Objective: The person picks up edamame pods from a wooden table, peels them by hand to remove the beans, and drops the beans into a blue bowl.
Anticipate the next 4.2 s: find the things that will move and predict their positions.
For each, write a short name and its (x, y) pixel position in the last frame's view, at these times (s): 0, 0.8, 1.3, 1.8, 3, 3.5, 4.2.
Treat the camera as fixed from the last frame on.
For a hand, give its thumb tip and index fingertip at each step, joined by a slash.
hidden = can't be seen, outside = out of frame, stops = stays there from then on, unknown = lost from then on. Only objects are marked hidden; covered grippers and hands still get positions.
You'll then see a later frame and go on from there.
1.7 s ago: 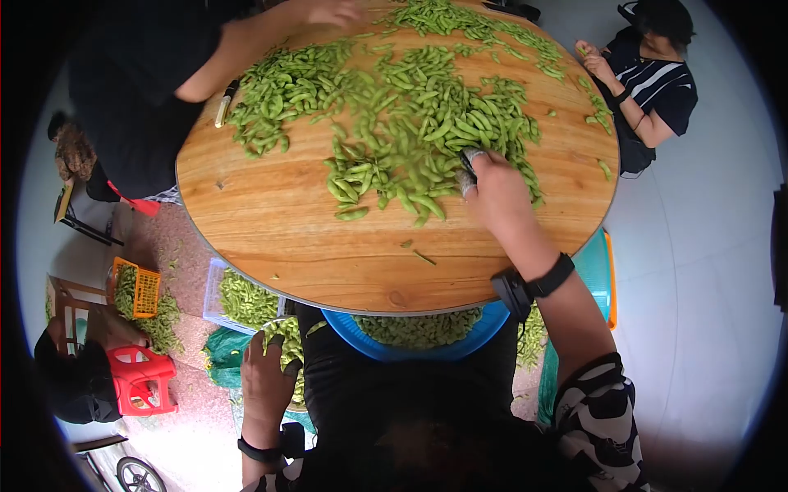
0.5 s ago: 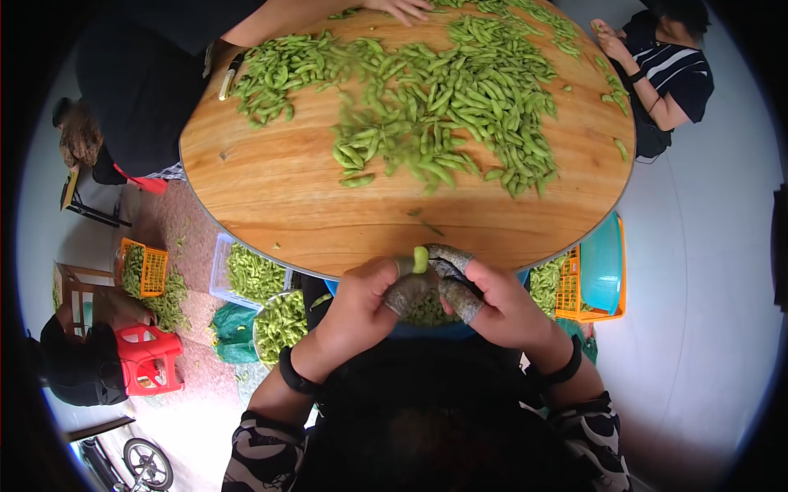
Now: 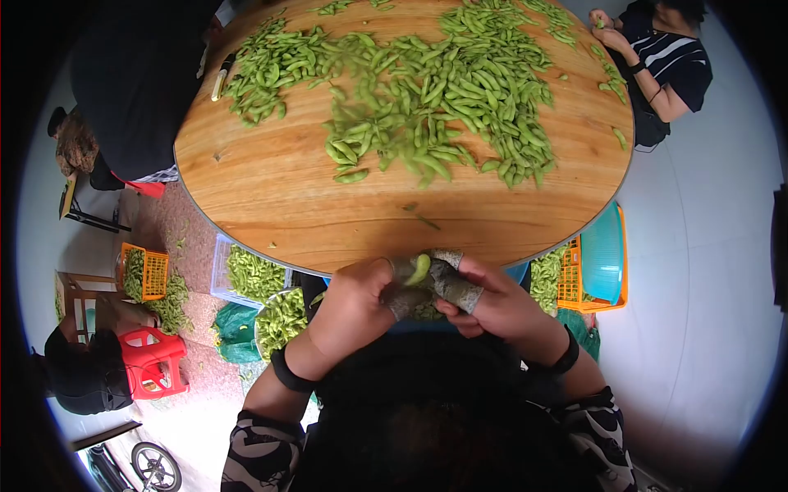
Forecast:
small dark blade tool: (441, 267) (439, 265) (457, 269) (454, 265) (452, 287) (445, 271) (472, 190)
green edamame pod: (420, 268) (429, 272) (413, 279) (426, 301) (423, 301) (425, 313) hidden
left hand: (419, 297)/(418, 284) (409, 313)/(416, 294) (387, 313)/(389, 313) (405, 313)/(411, 321) (420, 284)/(413, 279) (407, 289)/(418, 304) (321, 318)/(309, 312)
right hand: (442, 295)/(428, 296) (431, 295)/(439, 258) (434, 298)/(438, 265) (440, 298)/(432, 290) (432, 298)/(433, 282) (419, 301)/(420, 281) (469, 204)/(476, 187)

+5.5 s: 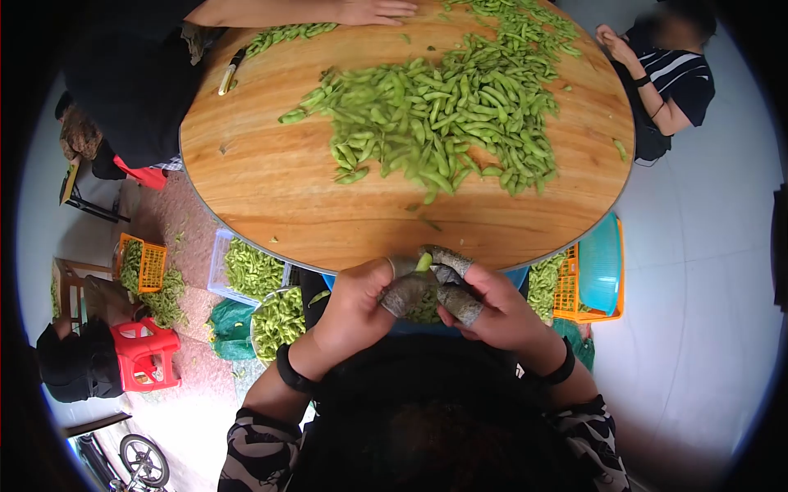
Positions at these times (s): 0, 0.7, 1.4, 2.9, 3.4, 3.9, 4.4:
small dark blade tool: (448, 273) (441, 289) (439, 279) (440, 293) (437, 285) (446, 259) (453, 192)
green edamame pod: (424, 262) (418, 283) (417, 304) (413, 304) (412, 317) (312, 326) hidden
left hand: (416, 289)/(422, 280) (396, 300)/(401, 285) (413, 306)/(415, 314) (405, 292)/(411, 283) (401, 293)/(412, 290) (310, 309)/(298, 314) (403, 297)/(405, 284)
right hand: (447, 303)/(427, 268) (438, 313)/(421, 293) (430, 309)/(433, 276) (415, 302)/(423, 284) (420, 294)/(425, 273) (434, 271)/(438, 249) (448, 213)/(460, 193)

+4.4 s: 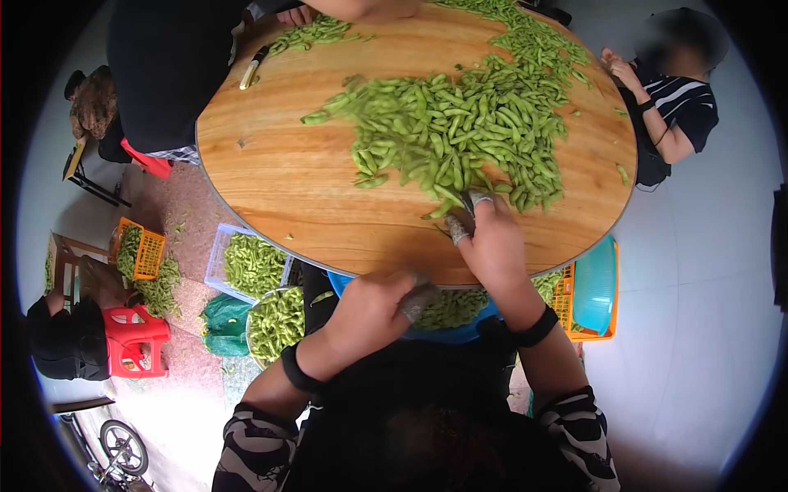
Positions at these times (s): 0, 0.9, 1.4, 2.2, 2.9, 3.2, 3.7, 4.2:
small dark blade tool: (468, 204) (461, 265) (461, 279) (449, 285) (452, 293) (454, 285) (449, 255) (468, 248)
green edamame pod: hidden (438, 250) (442, 276) (437, 298) (427, 314) (442, 326) (317, 312) hidden
green edamame pod: hidden (442, 209) (442, 209) (442, 209) (442, 209) (442, 209) (442, 209) (445, 264)
left hand: (416, 300)/(419, 288) (433, 282)/(437, 271) (433, 303)/(430, 298) (421, 332)/(425, 325) (428, 331)/(426, 332) (429, 323)/(432, 337) (304, 317)/(288, 323) (422, 287)/(431, 271)
right hand: (461, 224)/(474, 206) (457, 290)/(449, 260) (460, 301)/(442, 280) (448, 307)/(454, 280) (431, 320)/(433, 309) (448, 302)/(441, 300) (444, 271)/(449, 255) (456, 271)/(455, 269)

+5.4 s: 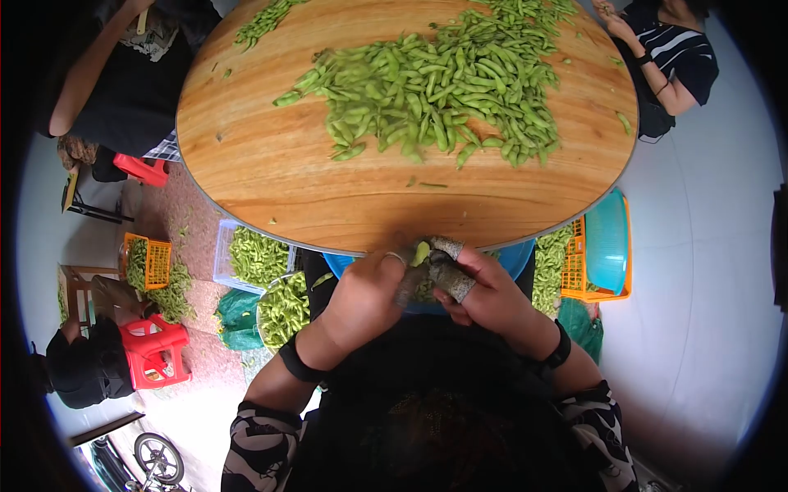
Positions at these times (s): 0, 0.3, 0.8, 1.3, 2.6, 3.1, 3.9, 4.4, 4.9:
small dark blade tool: (441, 256) (462, 254) (469, 266) (464, 208) (445, 240) (442, 249) (443, 261) (436, 267) (426, 273)
green edamame pod: (421, 253) (421, 258) (404, 265) (321, 234) hidden hidden hidden hidden hidden
green edamame pod: (465, 154) (465, 154) (465, 154) (465, 154) (419, 229) (425, 245) (419, 250) (416, 281) (410, 271)
left hand: (412, 272)/(409, 266) (403, 283)/(409, 289) (380, 289)/(390, 280) (321, 260)/(323, 243) (413, 260)/(427, 242) (412, 262)/(416, 247) (410, 290)/(407, 285) (408, 303)/(408, 313) (388, 294)/(395, 304)
right hand: (438, 275)/(423, 261) (443, 277)/(448, 242) (469, 286)/(472, 260) (480, 225)/(481, 219) (446, 265)/(435, 224) (446, 270)/(428, 228) (438, 277)/(419, 254) (429, 292)/(444, 267) (426, 289)/(421, 260)

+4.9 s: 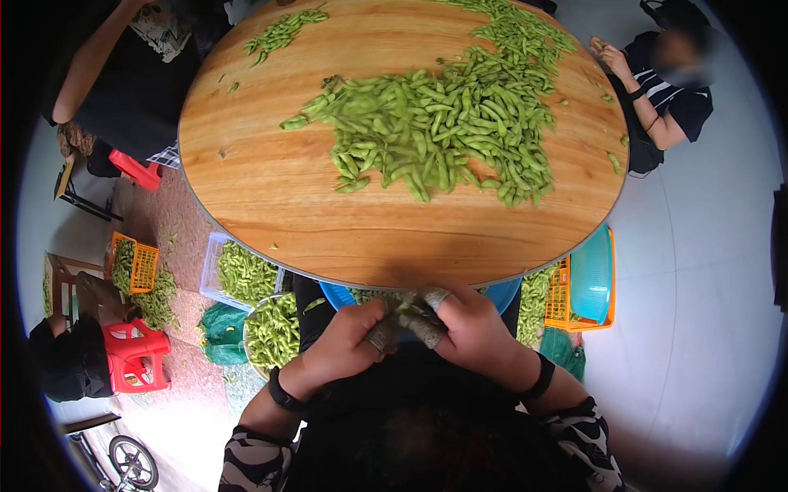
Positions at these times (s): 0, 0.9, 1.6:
small dark blade tool: (425, 307) (436, 293) (500, 147)
green edamame pod: (408, 304) hidden (302, 308)
left hand: (387, 325)/(394, 335) (414, 344)/(417, 342) (291, 322)/(298, 325)
right hand: (424, 322)/(420, 295) (423, 323)/(414, 313) (493, 145)/(507, 135)

